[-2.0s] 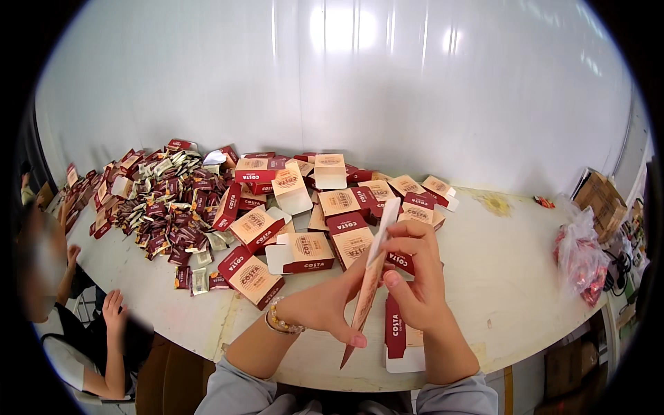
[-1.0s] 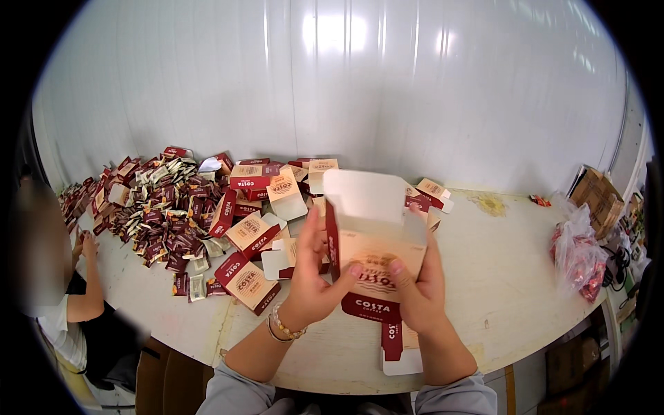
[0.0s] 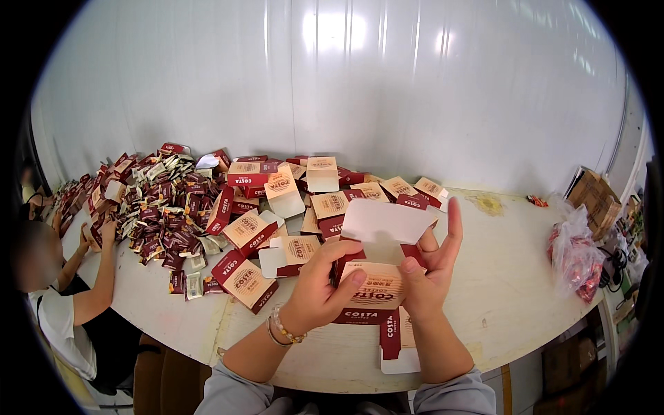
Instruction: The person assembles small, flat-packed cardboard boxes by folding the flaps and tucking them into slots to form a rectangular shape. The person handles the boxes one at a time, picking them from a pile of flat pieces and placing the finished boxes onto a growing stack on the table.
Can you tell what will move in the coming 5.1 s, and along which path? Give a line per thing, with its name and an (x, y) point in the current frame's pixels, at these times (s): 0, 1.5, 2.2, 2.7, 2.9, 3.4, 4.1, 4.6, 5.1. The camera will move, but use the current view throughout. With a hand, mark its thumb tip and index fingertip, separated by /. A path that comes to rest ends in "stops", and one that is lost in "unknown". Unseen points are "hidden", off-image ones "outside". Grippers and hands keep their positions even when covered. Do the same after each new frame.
maroon and tan Costa box: (376, 270) (365, 287) (391, 248) (365, 198) stops
maroon and tan Costa box: (402, 334) (402, 334) (402, 334) (414, 321) (412, 320) (382, 278) (321, 278) (360, 253) (369, 258)
left hand: (361, 274)/(355, 250) (345, 277)/(350, 268) (385, 331)/(364, 314) (397, 370)/(418, 332) (394, 376)/(413, 338) (346, 269)/(354, 261) (323, 317)/(283, 200) (364, 338)/(359, 227) (368, 327)/(362, 230)
right hand: (402, 252)/(421, 232) (368, 303)/(379, 284) (400, 275)/(412, 231) (410, 251)/(414, 221) (422, 241)/(429, 219) (422, 294)/(423, 238) (346, 366)/(340, 249) (349, 332)/(365, 231) (373, 305)/(386, 250)

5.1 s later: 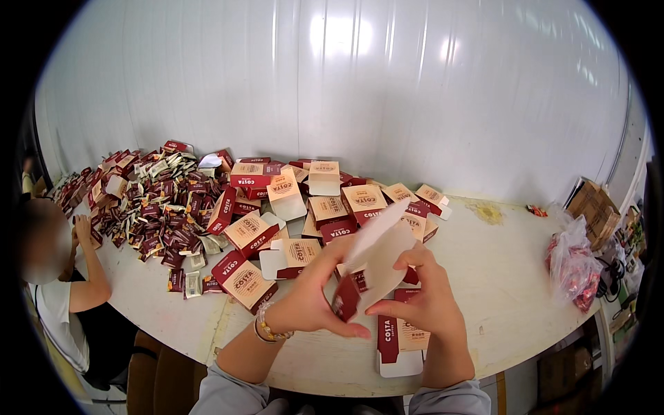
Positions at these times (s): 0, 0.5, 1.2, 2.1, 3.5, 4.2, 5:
maroon and tan Costa box: (371, 261) (362, 264) (367, 286) (363, 299) (347, 290) (353, 292) (354, 266)
left hand: (369, 329)/(365, 234) (342, 262)/(305, 218) (344, 283)/(344, 270) (356, 290)/(354, 256) (333, 251)/(338, 228) (342, 266)/(354, 260) (343, 285)/(348, 266)
right hand: (374, 308)/(388, 254) (388, 272)/(416, 223) (374, 271)/(389, 260) (421, 292)/(385, 256) (367, 275)/(364, 253) (365, 290)/(370, 266) (373, 288)/(379, 257)

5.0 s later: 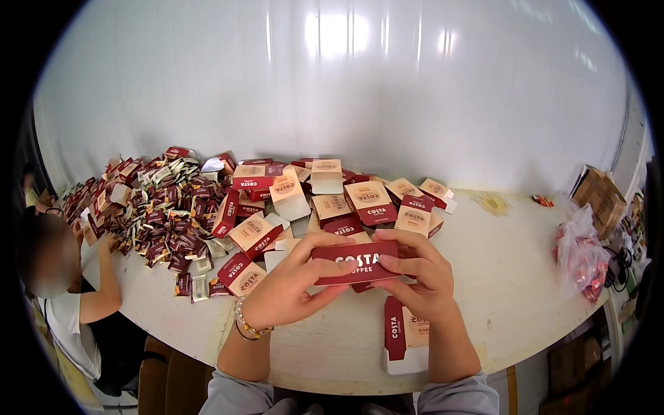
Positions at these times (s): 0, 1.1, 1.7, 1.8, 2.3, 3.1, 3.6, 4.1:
maroon and tan Costa box: (356, 265) (240, 165) stops
maroon and tan Costa box: (409, 332) (419, 309) (372, 242) (383, 225) (355, 281) (372, 270) (363, 261) (365, 284)
left hand: (343, 285)/(346, 266) (392, 335)/(410, 317) (310, 233)/(296, 193) (346, 257)/(317, 203) (387, 361)/(388, 263) (363, 286)/(366, 256) (362, 273)/(327, 215) (360, 281)/(345, 272)
right hand: (373, 287)/(377, 256) (466, 253)/(487, 222) (399, 265)/(398, 258) (397, 257)/(398, 246) (358, 323)/(348, 271) (407, 269)/(429, 210) (381, 279)/(403, 231) (373, 281)/(393, 275)

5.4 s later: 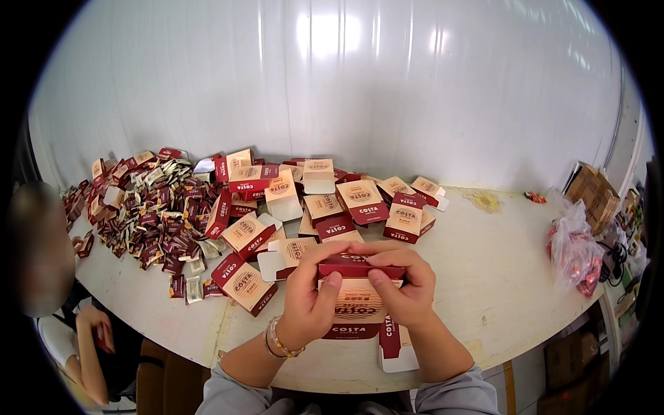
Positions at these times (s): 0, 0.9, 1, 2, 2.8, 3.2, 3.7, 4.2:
maroon and tan Costa box: (360, 294) (344, 236) (316, 197) (256, 152) stops
maroon and tan Costa box: (399, 340) (399, 340) (399, 340) (409, 320) (307, 270) (326, 282) (336, 261) (345, 276)
left hand: (331, 273)/(342, 246) (333, 268)/(336, 242) (317, 247)/(317, 218) (384, 369)/(404, 350) (271, 234)/(273, 218) (319, 293)/(291, 204) (359, 328)/(339, 219) (344, 345)/(358, 260)
right hand: (367, 275)/(372, 260) (407, 277)/(437, 234) (410, 271)/(439, 233) (496, 268)/(524, 237) (369, 355)/(347, 259) (341, 368)/(328, 255) (338, 342)/(341, 232) (341, 326)/(352, 256)

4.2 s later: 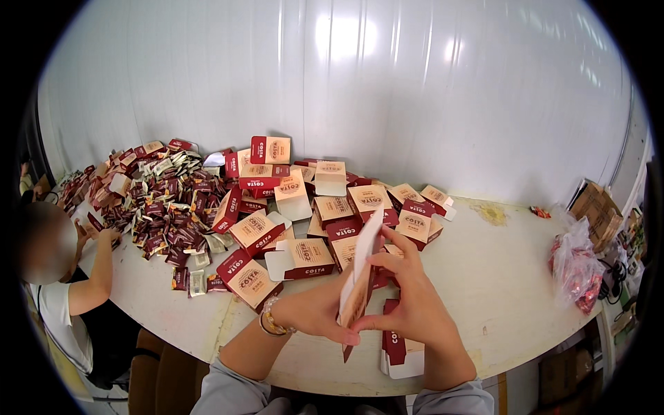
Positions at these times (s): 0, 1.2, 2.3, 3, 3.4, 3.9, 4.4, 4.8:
maroon and tan Costa box: (361, 278) (379, 269) (377, 288) (366, 299) (365, 302) (368, 296) (378, 287) (223, 165)
left hand: (354, 346)/(370, 264) (365, 281)/(349, 229) (364, 285)/(353, 242) (343, 274)/(353, 249) (347, 275)/(364, 256) (354, 287)/(366, 276) (361, 296)/(368, 265) (279, 232)/(276, 202)
right hand: (352, 328)/(368, 259) (394, 263)/(422, 233) (389, 297)/(408, 265) (382, 280)/(386, 266) (384, 281)/(390, 274) (393, 293)/(390, 290) (389, 283)/(402, 259) (419, 257)/(429, 228)

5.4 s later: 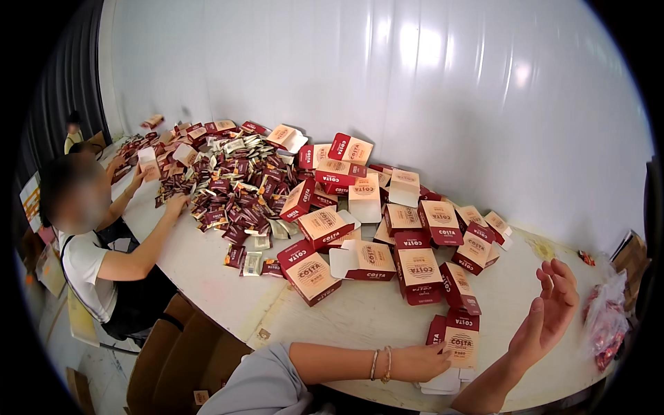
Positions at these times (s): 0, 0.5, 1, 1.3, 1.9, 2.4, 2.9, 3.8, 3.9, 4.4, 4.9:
maroon and tan Costa box: (455, 343) (456, 259) (444, 277) (477, 275) (506, 272) (503, 262) (507, 252) (530, 273) (522, 279) (434, 294) (407, 318)
left hand: (431, 373)/(445, 359) (424, 278)/(439, 262) (414, 298)/(430, 286) (411, 292)/(427, 270) (432, 306)/(439, 253) (431, 275)/(432, 252) (432, 271)/(426, 222) (436, 290)/(434, 244) (436, 293)/(436, 260) (444, 304)/(431, 289) (443, 305)/(429, 279)
right hand: (538, 301)/(556, 276) (458, 322)/(504, 255) (437, 322)/(479, 248) (435, 320)/(492, 243) (467, 283)/(480, 245) (467, 270)/(498, 241) (450, 296)/(476, 245) (455, 300)/(485, 260) (454, 297)/(477, 272) (467, 303)/(520, 256) (471, 300)/(490, 271)

